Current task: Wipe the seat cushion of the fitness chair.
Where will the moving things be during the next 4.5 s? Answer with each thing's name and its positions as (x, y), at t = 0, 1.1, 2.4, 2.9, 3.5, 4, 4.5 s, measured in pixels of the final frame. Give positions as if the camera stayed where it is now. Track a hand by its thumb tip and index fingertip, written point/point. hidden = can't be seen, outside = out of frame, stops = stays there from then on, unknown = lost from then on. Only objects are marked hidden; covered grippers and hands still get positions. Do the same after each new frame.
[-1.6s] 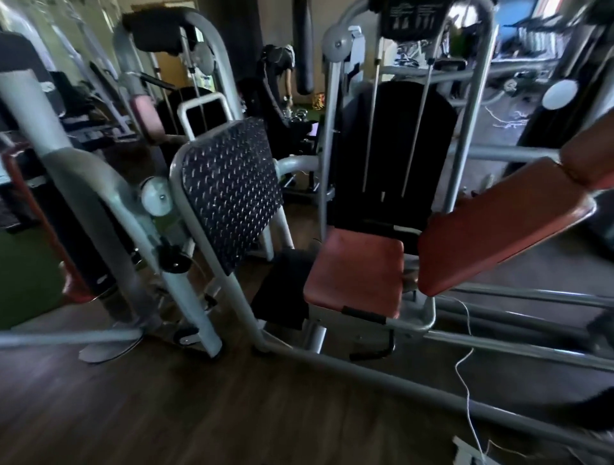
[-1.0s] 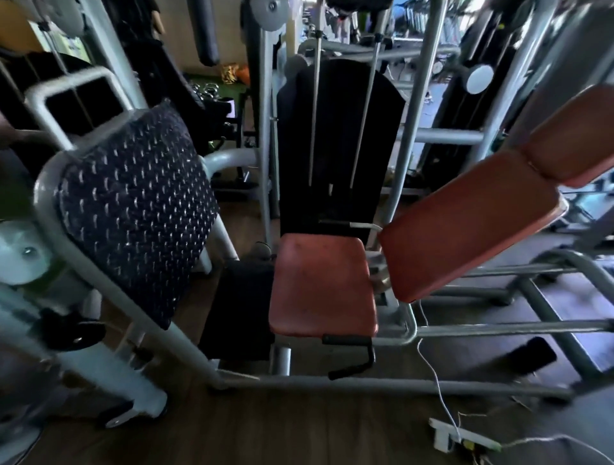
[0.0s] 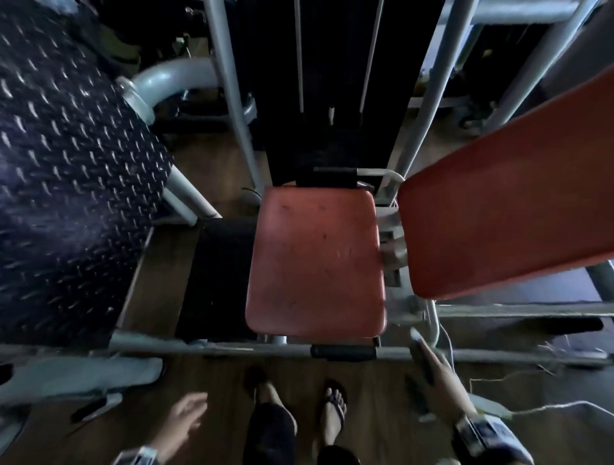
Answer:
grey cleaning cloth: hidden (358, 301) (334, 297) (333, 288) (332, 285) (316, 310) (317, 304)

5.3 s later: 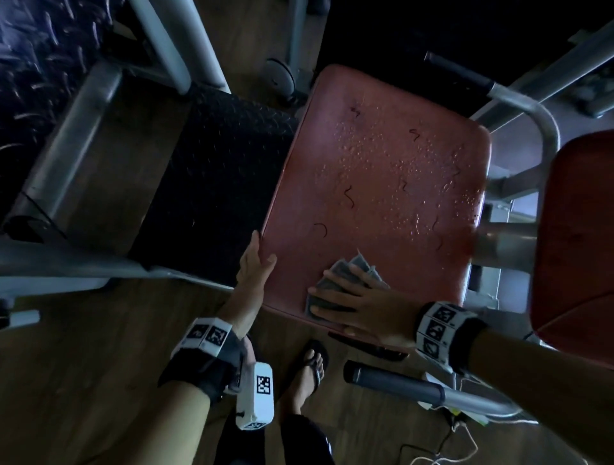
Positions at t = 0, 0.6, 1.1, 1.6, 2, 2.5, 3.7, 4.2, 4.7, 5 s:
grey cleaning cloth: (345, 286) (293, 250) (306, 269) (323, 271) (318, 254) (351, 228) (336, 223) (342, 141) (333, 154) (362, 180)
left hand: (279, 250)/(257, 228) (235, 239)/(250, 239) (261, 245)/(265, 235) (265, 254)/(264, 230) (264, 253)/(261, 229) (265, 252)/(261, 229) (264, 252)/(260, 230) (266, 253)/(262, 232) (272, 245)/(266, 213) (315, 166)/(290, 144)
right hand: (340, 326)/(315, 304) (275, 285)/(260, 252) (289, 269)/(306, 244) (314, 266)/(330, 245) (308, 250)/(323, 227) (344, 213)/(361, 193) (312, 229)/(320, 200) (318, 141)/(322, 112) (307, 164)/(309, 132) (347, 187)/(350, 162)

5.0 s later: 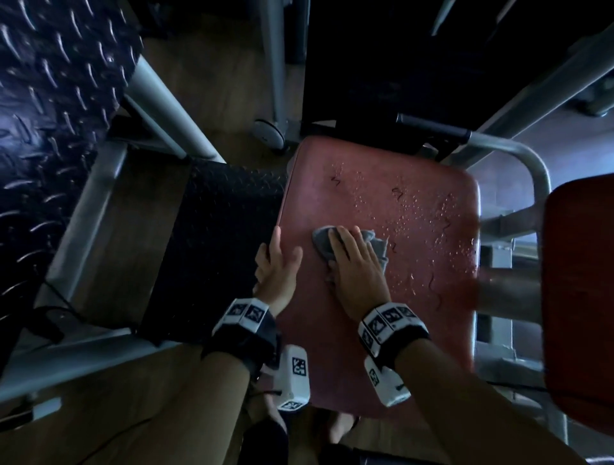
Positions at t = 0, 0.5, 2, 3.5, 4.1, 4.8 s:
grey cleaning cloth: (349, 249) (344, 218) (329, 144) (328, 301) (411, 297) (438, 338)
left hand: (299, 246)/(275, 225) (306, 255)/(275, 227) (307, 255)/(275, 224) (286, 281)/(271, 265) (345, 331)/(275, 266) (346, 339)/(280, 265)
right hand: (335, 259)/(336, 232) (337, 208)/(344, 187) (316, 149)/(303, 132) (305, 320)/(303, 287) (390, 304)/(402, 277) (430, 333)/(443, 306)

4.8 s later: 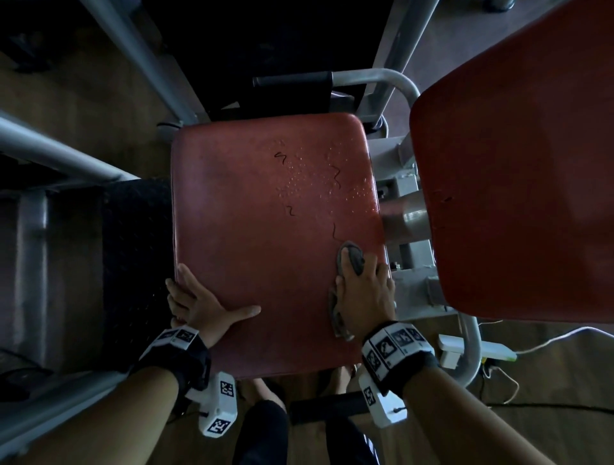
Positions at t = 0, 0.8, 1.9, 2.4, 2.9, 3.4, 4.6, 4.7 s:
grey cleaning cloth: (349, 280) (348, 274) (337, 240) (316, 236) (308, 223) (295, 218) (381, 339) (380, 328)
right hand: (340, 278)/(349, 249) (338, 272)/(342, 245) (321, 246)/(323, 219) (299, 239)/(298, 212) (288, 229)/(289, 198) (260, 246)/(261, 208) (379, 309)/(392, 296) (379, 294)/(390, 284)

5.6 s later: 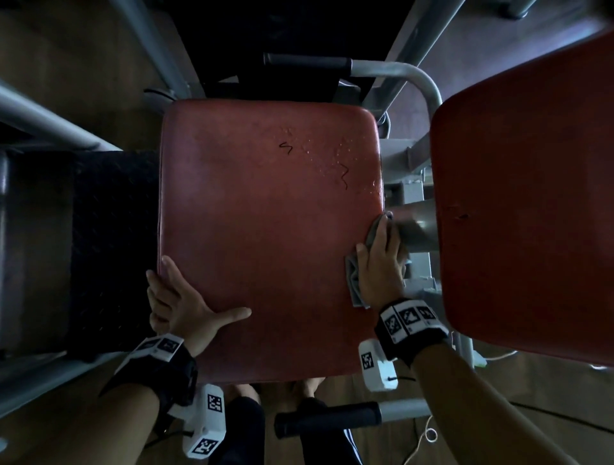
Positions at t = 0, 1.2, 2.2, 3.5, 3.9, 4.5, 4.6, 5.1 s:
grey cleaning cloth: (368, 259) (336, 229) (350, 209) (340, 133) (352, 129) (361, 173) (360, 159) (359, 154)
right hand: (360, 245)/(387, 217) (322, 232)/(331, 203) (339, 216)/(347, 184) (317, 150)/(321, 113) (332, 125)/(349, 94) (361, 155)/(382, 133) (363, 142)/(382, 120) (365, 129)/(375, 117)

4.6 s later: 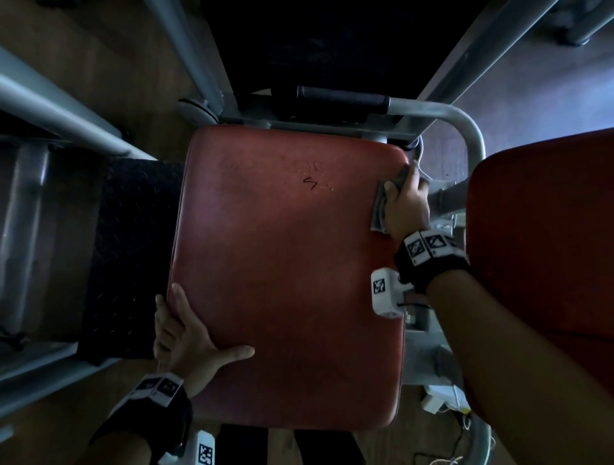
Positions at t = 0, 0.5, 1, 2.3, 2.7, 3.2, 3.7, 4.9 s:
grey cleaning cloth: (388, 199) (386, 194) (348, 157) (323, 156) (336, 157) (258, 148) (259, 148) (330, 211)
left hand: (260, 356)/(174, 283) (258, 349)/(165, 284) (258, 349)/(167, 284) (255, 347)/(162, 286) (253, 347)/(164, 287) (252, 343)/(160, 289) (252, 342)/(160, 291) (256, 349)/(160, 287)
right hand: (392, 183)/(416, 162) (396, 171)/(409, 157) (331, 141)/(335, 124) (304, 135)/(296, 122) (315, 138)/(309, 125) (232, 134)/(227, 116) (231, 130)/(228, 115) (314, 214)/(330, 179)

